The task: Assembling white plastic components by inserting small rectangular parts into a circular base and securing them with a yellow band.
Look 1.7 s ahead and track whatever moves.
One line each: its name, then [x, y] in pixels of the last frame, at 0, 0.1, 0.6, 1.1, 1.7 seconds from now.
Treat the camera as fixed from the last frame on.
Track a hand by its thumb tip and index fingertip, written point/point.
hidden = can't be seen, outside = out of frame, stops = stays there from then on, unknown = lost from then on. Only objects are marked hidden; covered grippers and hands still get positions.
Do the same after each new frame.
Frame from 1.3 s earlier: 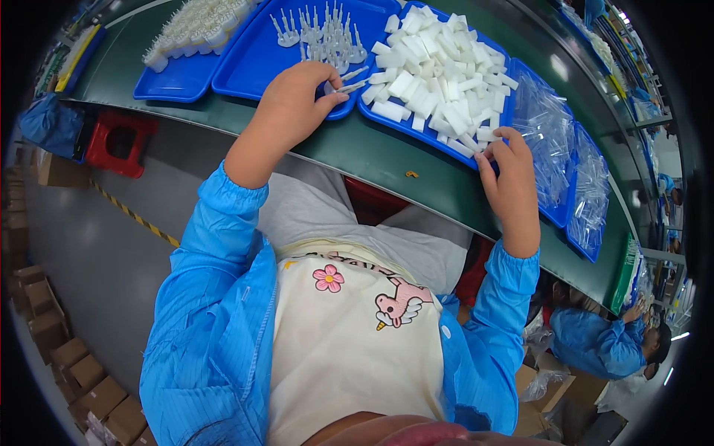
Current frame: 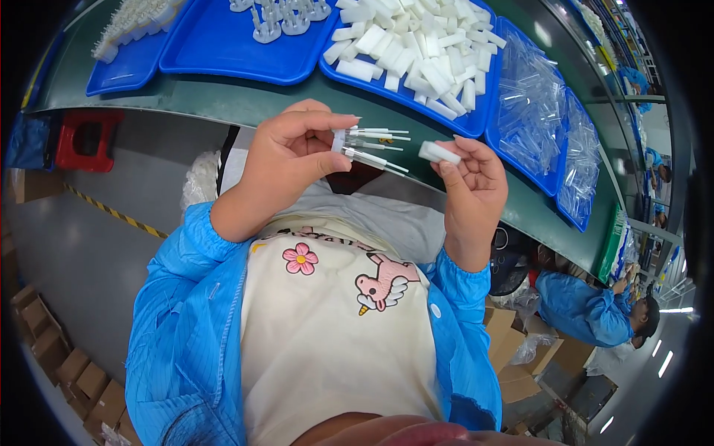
white circular base with prongs: [357, 146] [356, 149] [350, 155] [328, 128] [333, 146]
white rectangular plastic part: [440, 154] [431, 158] [374, 168] [341, 141] [352, 162]
white rectangular plastic part: hidden hidden hidden [436, 77] [413, 140]
left hand: [349, 167]/[357, 121] [349, 168]/[357, 124] [349, 176]/[355, 140] [322, 154]/[319, 127] [328, 165]/[327, 130]
right hand: [448, 163]/[456, 142] [439, 166]/[450, 145] [403, 179]/[403, 162] [438, 91]/[453, 78] [430, 150]/[432, 128]

